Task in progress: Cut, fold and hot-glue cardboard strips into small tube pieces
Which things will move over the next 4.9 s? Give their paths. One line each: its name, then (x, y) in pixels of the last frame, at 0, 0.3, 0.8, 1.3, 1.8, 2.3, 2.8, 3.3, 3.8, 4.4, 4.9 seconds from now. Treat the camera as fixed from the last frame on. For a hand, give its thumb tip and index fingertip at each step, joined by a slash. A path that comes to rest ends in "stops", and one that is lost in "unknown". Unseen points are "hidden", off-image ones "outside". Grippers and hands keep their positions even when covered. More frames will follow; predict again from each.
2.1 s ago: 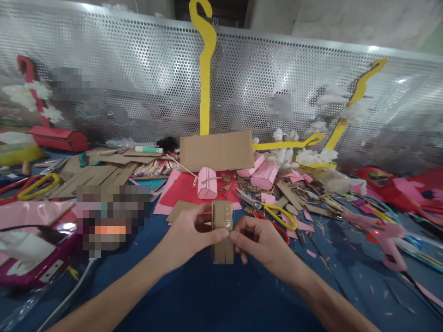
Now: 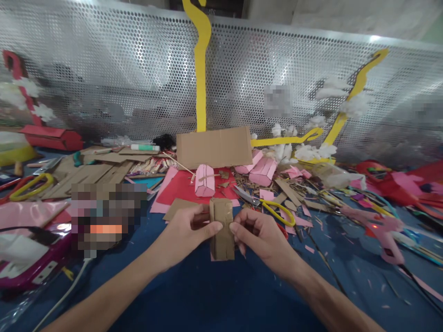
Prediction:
hexagonal cardboard tube: (219, 229) (211, 213) (214, 204) (209, 193) (204, 185) (212, 190) (209, 190) (204, 187) (208, 186) (210, 193) (210, 193)
narrow cardboard strip: (230, 229) (241, 218) (236, 224) stops
scissors with red and yellow handles: (265, 208) (265, 208) (261, 210) (271, 199) (250, 209) (246, 215) (246, 216) (246, 215) (247, 215) (242, 217) (242, 216)
left hand: (223, 221)/(225, 209) (210, 200)/(210, 194) (207, 199)/(205, 192) (201, 193)/(196, 189) (200, 194)/(189, 191) (207, 202)/(194, 198) (207, 202)/(196, 200) (205, 199)/(189, 199) (202, 196)/(196, 187) stops
right hand: (229, 224)/(237, 233) (245, 208)/(248, 219) (271, 220)/(269, 214) (265, 208)/(268, 194) (252, 219)/(252, 203) (244, 230)/(247, 212) (244, 234)/(250, 222) (243, 232)/(250, 218) (244, 231)/(251, 215) (239, 235)/(250, 228) (239, 232)/(252, 223)

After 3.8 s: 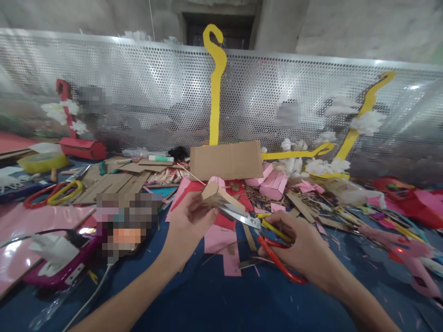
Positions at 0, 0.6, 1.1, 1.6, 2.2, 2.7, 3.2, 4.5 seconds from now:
hexagonal cardboard tube: (223, 198) (225, 205) (225, 205) (227, 207) stops
right hand: (258, 245)/(264, 229) (253, 249)/(264, 243) (252, 247)/(266, 237) (252, 248)/(265, 239) (250, 247)/(267, 242) (250, 245)/(267, 240) (251, 244)/(265, 239) (252, 246)/(270, 245)

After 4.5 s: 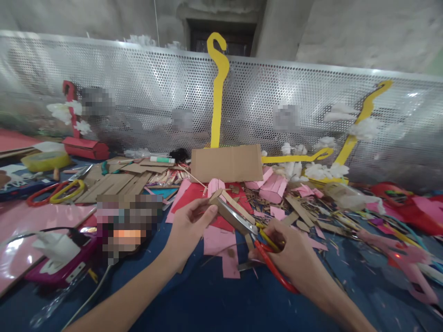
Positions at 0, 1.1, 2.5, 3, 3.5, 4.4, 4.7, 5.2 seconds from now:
hexagonal cardboard tube: (230, 210) (230, 209) (231, 210) (230, 209) (229, 208) (226, 202) stops
left hand: (217, 205)/(216, 201) (216, 206)/(216, 201) (216, 206)/(217, 200) (216, 205)/(216, 200) (216, 205)/(216, 200) (215, 208)/(212, 205) stops

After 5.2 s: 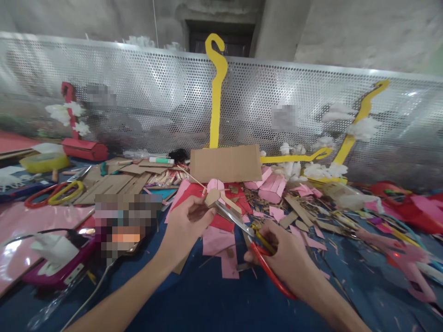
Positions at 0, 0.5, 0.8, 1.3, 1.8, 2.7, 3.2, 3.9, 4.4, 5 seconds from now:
hexagonal cardboard tube: (222, 202) (226, 207) (227, 209) (227, 209) (227, 208) (215, 193) (228, 207) (238, 226) (238, 226) (237, 217)
scissors with red and yellow handles: (253, 236) (255, 237) (255, 237) (255, 237) (254, 236) (266, 217) (260, 235) (265, 234) stops
left hand: (214, 209)/(208, 208) (215, 210)/(210, 209) (216, 210)/(212, 211) (215, 210)/(211, 209) (214, 208)/(210, 207) (205, 197)/(202, 193) (221, 217)/(214, 215) (234, 242)/(228, 236) (229, 237)/(227, 231) (229, 226)/(222, 221)
right hand: (248, 249)/(264, 245) (251, 250)/(268, 248) (251, 250)/(270, 250) (249, 249)/(270, 249) (246, 248)/(267, 244) (266, 224)/(272, 219) (262, 229)/(259, 230) (254, 239)/(249, 239) (265, 235)/(261, 246) (286, 213)/(281, 213)

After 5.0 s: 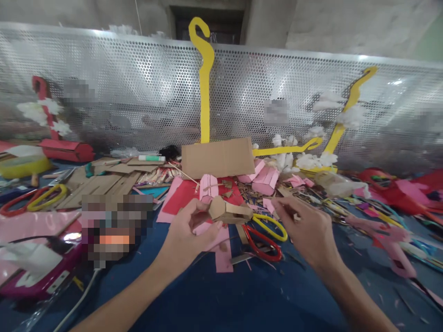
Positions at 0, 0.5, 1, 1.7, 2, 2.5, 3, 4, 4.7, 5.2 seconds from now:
hexagonal cardboard tube: (229, 211) (228, 215) (234, 210) (231, 208) (230, 209) (211, 197) (215, 203) (217, 205) (215, 204) (226, 232)
narrow cardboard strip: (242, 234) (242, 234) (242, 234) (242, 234) (242, 234) (242, 234) (241, 236) (238, 239) (240, 222) (241, 233)
scissors with red and yellow handles: (258, 230) (258, 230) (258, 230) (258, 230) (258, 230) (253, 227) (262, 222) (268, 219) stops
left hand: (221, 221)/(214, 217) (223, 226)/(220, 215) (216, 215)/(204, 214) (216, 209)/(211, 198) (218, 212)/(211, 202) (205, 200)/(200, 200) (207, 202)/(203, 202) (207, 203)/(206, 201) (208, 201)/(206, 199) (224, 224)/(226, 215)
right hand: (278, 205)/(274, 205) (248, 227)/(245, 212) (251, 222)/(251, 201) (255, 216)/(248, 197) (256, 213)/(249, 196) (250, 217)/(247, 217) (251, 229)/(249, 229) (249, 231)/(246, 232) (243, 221)/(243, 228) (242, 221)/(246, 230)

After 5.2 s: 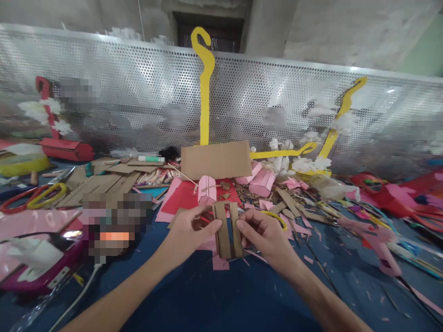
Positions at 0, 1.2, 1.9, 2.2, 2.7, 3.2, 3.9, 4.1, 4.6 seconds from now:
narrow cardboard strip: (236, 231) (246, 224) (240, 233) (234, 236) (232, 237) (230, 238) (231, 237) stops
left hand: (221, 223)/(223, 214) (220, 219)/(221, 212) (221, 221)/(220, 212) (221, 223)/(220, 215) (223, 224)/(223, 215) (225, 225)/(225, 219) (224, 226)/(224, 217) (224, 225)/(222, 220) (224, 228)/(218, 223)
right hand: (238, 220)/(241, 229) (244, 218)/(248, 223) (239, 220)/(240, 232) (235, 224)/(238, 235) (233, 226)/(240, 238) (231, 229)/(238, 242) (233, 228)/(240, 242) stops

